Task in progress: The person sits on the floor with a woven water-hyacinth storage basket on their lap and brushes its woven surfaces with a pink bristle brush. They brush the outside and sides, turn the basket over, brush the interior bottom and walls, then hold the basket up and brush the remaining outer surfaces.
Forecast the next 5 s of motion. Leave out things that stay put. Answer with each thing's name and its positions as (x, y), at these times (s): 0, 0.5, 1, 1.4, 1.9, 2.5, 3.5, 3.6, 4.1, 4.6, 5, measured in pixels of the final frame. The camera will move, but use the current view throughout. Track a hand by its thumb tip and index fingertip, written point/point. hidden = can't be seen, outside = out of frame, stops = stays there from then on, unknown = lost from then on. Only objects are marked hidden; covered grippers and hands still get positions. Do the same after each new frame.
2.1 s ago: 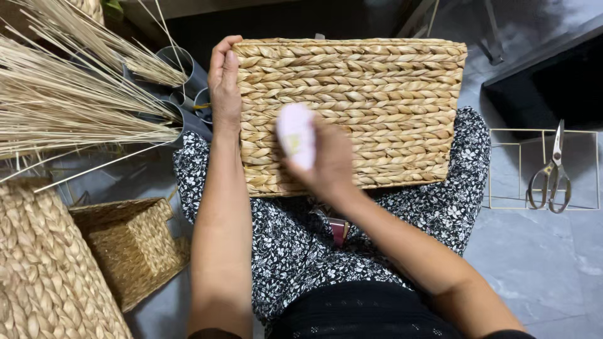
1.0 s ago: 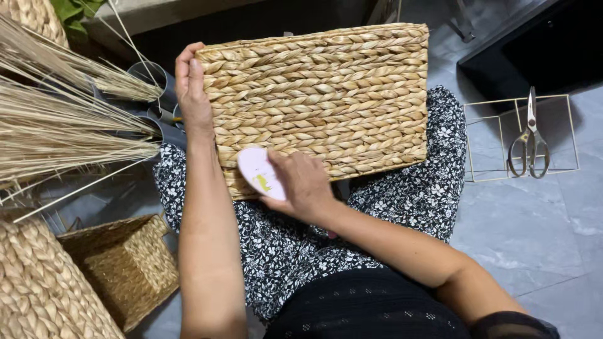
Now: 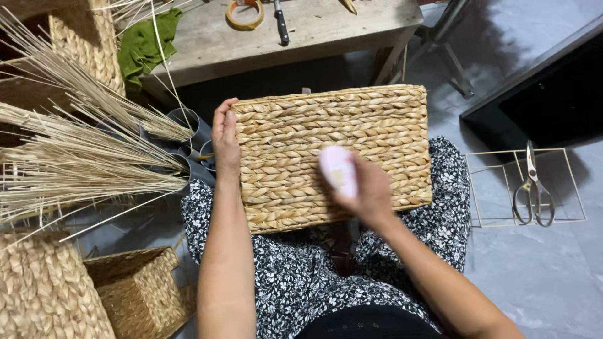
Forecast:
pink oval bristle brush: (338, 171) (349, 153) (421, 124) (327, 127) (432, 108) (290, 116) (326, 132) (378, 128) (294, 158) (431, 149) (301, 181)
left hand: (229, 108)/(236, 97) (231, 108)/(236, 97) (234, 112)/(240, 102) (231, 111)/(236, 101) (237, 108)/(243, 96) (224, 107)/(244, 99) (215, 107)/(245, 97) stops
right hand: (336, 190)/(354, 154) (333, 169)/(370, 138) (400, 138)/(439, 115) (315, 147)/(346, 114) (409, 118)/(449, 99) (287, 140)/(306, 102) (317, 153)/(342, 118) (365, 149)/(392, 121) (286, 182)/(309, 144) (408, 162)/(447, 140) (294, 204)/(318, 165)

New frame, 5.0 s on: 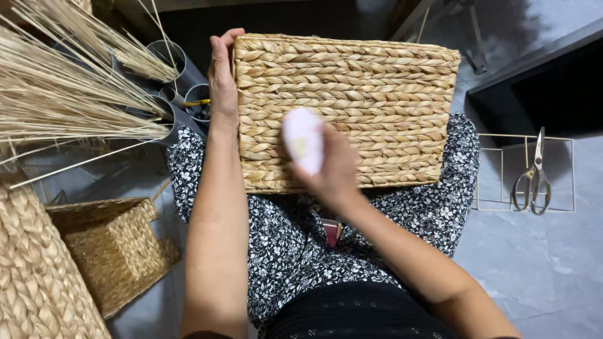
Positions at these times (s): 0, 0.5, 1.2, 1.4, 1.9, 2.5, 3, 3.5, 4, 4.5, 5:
pink oval bristle brush: (302, 140) (441, 154) (300, 163) (419, 150) (317, 127) (376, 97) (466, 82) (271, 73) (445, 97) (280, 149) (464, 120)
left hand: (210, 38)/(242, 29) (210, 40)/(243, 30) (210, 41)/(242, 31) (214, 45)/(245, 34) (209, 44)/(238, 36) (213, 43)/(239, 36) (217, 40)/(244, 32) (208, 38)/(243, 28) (218, 39)/(251, 31) (210, 40)/(237, 30) (210, 54)/(235, 38)
right hand: (292, 165)/(324, 125) (415, 167)/(464, 146) (297, 189)/(319, 146) (399, 163)/(437, 142) (309, 152)/(342, 112) (356, 116)/(397, 92) (440, 91)/(485, 81) (256, 102)/(296, 59) (413, 106)/(460, 92) (279, 173)/(300, 130) (470, 124)/(474, 112)

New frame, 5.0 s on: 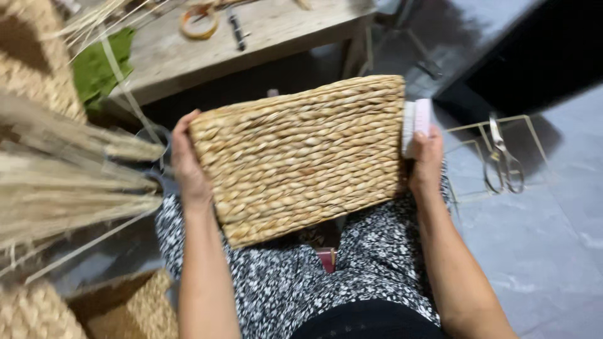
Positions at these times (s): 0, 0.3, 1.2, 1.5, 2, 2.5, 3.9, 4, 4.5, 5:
large rectangular woven water-hyacinth basket: (303, 158) (297, 151) (331, 213) (335, 208) (308, 184) (311, 168) (317, 159) (317, 158) (319, 160) (309, 162)
pink oval bristle brush: (417, 127) (432, 134) (418, 123) (420, 125) (430, 125) (442, 94) (288, 193) (267, 200) (330, 186) (344, 184)
left hand: (174, 134)/(194, 116) (152, 182)/(172, 157) (168, 229)/(182, 241) (194, 232)/(189, 221) (171, 235)/(157, 208) (200, 236)/(197, 234) (216, 183)/(220, 164) (217, 185)/(221, 165) (219, 187)/(221, 165) (210, 198)/(213, 177)
right hand: (421, 130)/(426, 118) (443, 139)/(424, 124) (447, 160)/(431, 137) (451, 160)/(438, 138) (439, 149)/(428, 131) (451, 142)/(432, 117) (279, 201)/(292, 185) (264, 211)/(267, 186) (323, 189)/(334, 178) (340, 195)/(347, 175)

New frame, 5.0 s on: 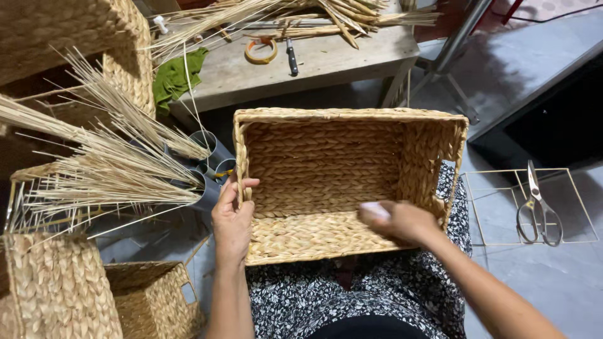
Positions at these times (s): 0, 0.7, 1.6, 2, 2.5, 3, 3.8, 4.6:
pink oval bristle brush: (374, 212) (377, 210) (390, 214) (300, 224) (350, 222) (384, 217) (363, 215) (308, 221)
left hand: (251, 203)/(257, 184) (251, 207)/(259, 188) (251, 206)/(245, 172) (251, 206)/(261, 184) (254, 206)/(263, 188) (250, 212)/(261, 194) (252, 207)/(263, 187) (252, 207)/(264, 189)
right hand: (369, 222)/(377, 204) (368, 222)/(380, 203) (376, 218)/(390, 203) (297, 241)/(305, 209) (340, 229)/(350, 219) (371, 226)/(387, 211) (356, 228)/(375, 211) (302, 236)/(314, 207)

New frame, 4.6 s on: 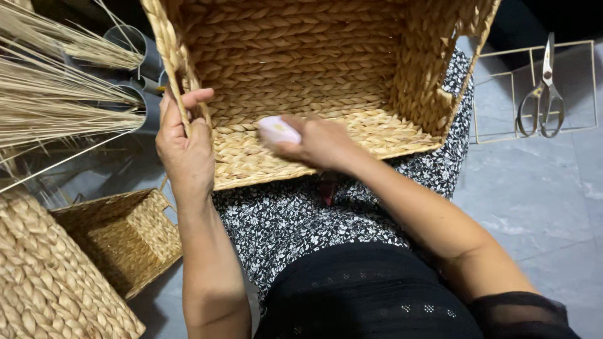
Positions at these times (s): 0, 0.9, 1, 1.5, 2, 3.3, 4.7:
large rectangular woven water-hyacinth basket: (318, 70) (324, 73) (325, 70) (330, 64) (315, 68) (325, 69) (325, 70)
pink oval bristle brush: (279, 131) (265, 141) (296, 135) (381, 108) (379, 114) (353, 39) (261, 76)
left hand: (200, 122)/(210, 95) (198, 123)/(208, 94) (202, 121)/(207, 91) (204, 111)/(200, 65) (200, 128)/(194, 83) stops
right hand: (273, 149)/(285, 113) (262, 164)/(269, 126) (290, 155)/(300, 120) (373, 119)/(389, 100) (377, 113)/(384, 100) (341, 71)/(374, 28) (268, 111)/(274, 53)

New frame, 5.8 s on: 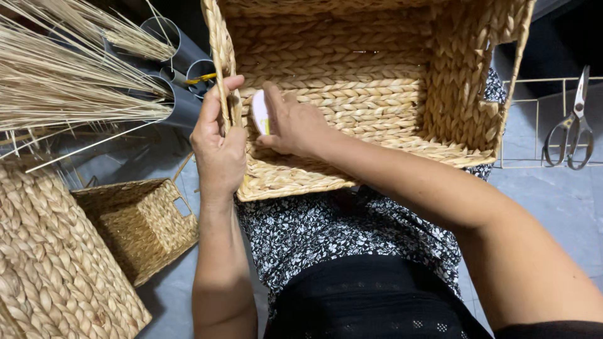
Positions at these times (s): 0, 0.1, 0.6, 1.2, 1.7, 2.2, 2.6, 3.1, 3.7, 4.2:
pink oval bristle brush: (261, 113) (275, 105) (405, 92) (291, 111) (395, 93) (313, 75) (415, 53) (289, 55) (370, 37) (311, 44)
right hand: (262, 142)/(270, 76) (274, 136)/(284, 74) (387, 113)/(425, 73) (293, 142)/(306, 90) (383, 105)/(416, 81) (312, 98)/(334, 69) (398, 66)/(442, 37) (286, 84)/(314, 63) (357, 59)/(383, 63) (303, 73)/(334, 76)

